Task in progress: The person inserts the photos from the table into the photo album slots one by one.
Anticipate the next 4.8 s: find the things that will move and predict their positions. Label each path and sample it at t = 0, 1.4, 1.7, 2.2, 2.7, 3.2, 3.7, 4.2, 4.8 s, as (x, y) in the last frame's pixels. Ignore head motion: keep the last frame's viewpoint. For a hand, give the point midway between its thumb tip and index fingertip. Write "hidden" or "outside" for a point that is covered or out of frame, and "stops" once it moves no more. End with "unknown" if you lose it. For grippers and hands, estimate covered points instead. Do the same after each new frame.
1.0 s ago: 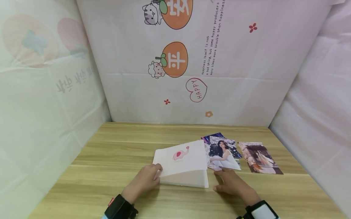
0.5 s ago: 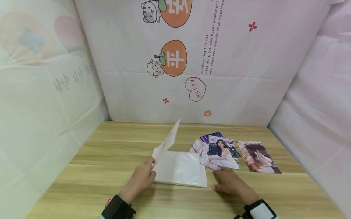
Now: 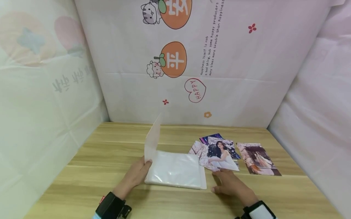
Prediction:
pale pink photo album: (173, 166) (165, 165) (162, 165) (159, 166) (159, 166) (160, 167) stops
left hand: (154, 159) (120, 140) (107, 146) (102, 161) (104, 170) (106, 175) (111, 179) (113, 176) (113, 176)

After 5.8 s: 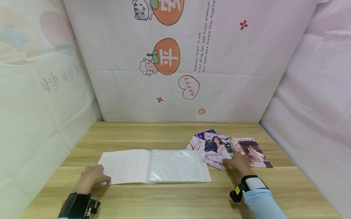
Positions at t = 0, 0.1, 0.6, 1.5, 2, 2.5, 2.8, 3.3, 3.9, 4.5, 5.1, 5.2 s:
photo of woman in white dress: (218, 148) (218, 148) (218, 149) (217, 152) (217, 153) (219, 153) (218, 153) (219, 153) (222, 147) (203, 140) (181, 148) (178, 150)
left hand: (109, 179) (109, 178) (111, 177) (112, 176) (111, 175) (111, 175) (112, 176) (111, 176) (116, 171) (132, 158) (151, 151) (152, 149)
right hand: (232, 163) (232, 163) (232, 163) (234, 165) (236, 164) (240, 164) (239, 164) (241, 164) (240, 159) (221, 153) (199, 159) (196, 161)

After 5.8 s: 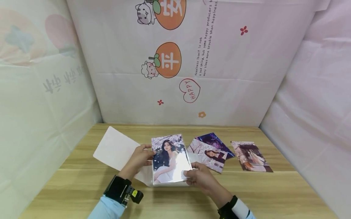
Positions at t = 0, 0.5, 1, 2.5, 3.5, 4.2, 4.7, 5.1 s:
photo of woman in white dress: (171, 159) (170, 159) (168, 158) (152, 153) (126, 153) (131, 155) (134, 157) (134, 157)
left hand: (157, 149) (157, 149) (155, 149) (142, 152) (116, 154) (122, 156) stops
right hand: (189, 170) (191, 167) (214, 163) (225, 173) stops

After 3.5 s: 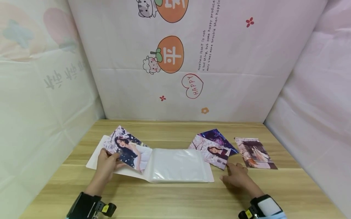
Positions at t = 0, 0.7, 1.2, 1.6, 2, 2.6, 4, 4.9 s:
photo of woman in white dress: (128, 150) (133, 151) (136, 154) (136, 154) (134, 155) (135, 156) (140, 158) (145, 160)
left hand: (118, 151) (124, 153) (124, 155) (123, 153) (120, 154) (119, 157) (121, 158) (125, 161)

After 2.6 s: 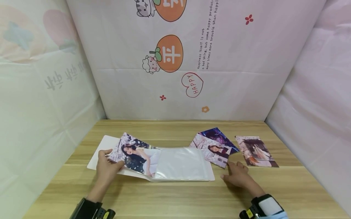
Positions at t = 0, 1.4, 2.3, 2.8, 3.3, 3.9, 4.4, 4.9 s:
photo of woman in white dress: (135, 155) (140, 158) (146, 159) (151, 161) (156, 162) (162, 162) (167, 162) (173, 162)
left hand: (120, 157) (121, 158) (126, 160) (132, 161) (136, 163) (142, 165) (148, 166) (152, 167)

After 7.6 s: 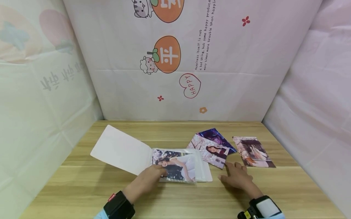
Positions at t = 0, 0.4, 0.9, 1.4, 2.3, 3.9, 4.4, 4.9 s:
photo of woman in white dress: (174, 166) (174, 161) (167, 152) (142, 146) (124, 154) (126, 165) stops
left hand: (166, 176) (165, 172) (157, 165) (141, 155) (102, 152) (105, 177) unknown

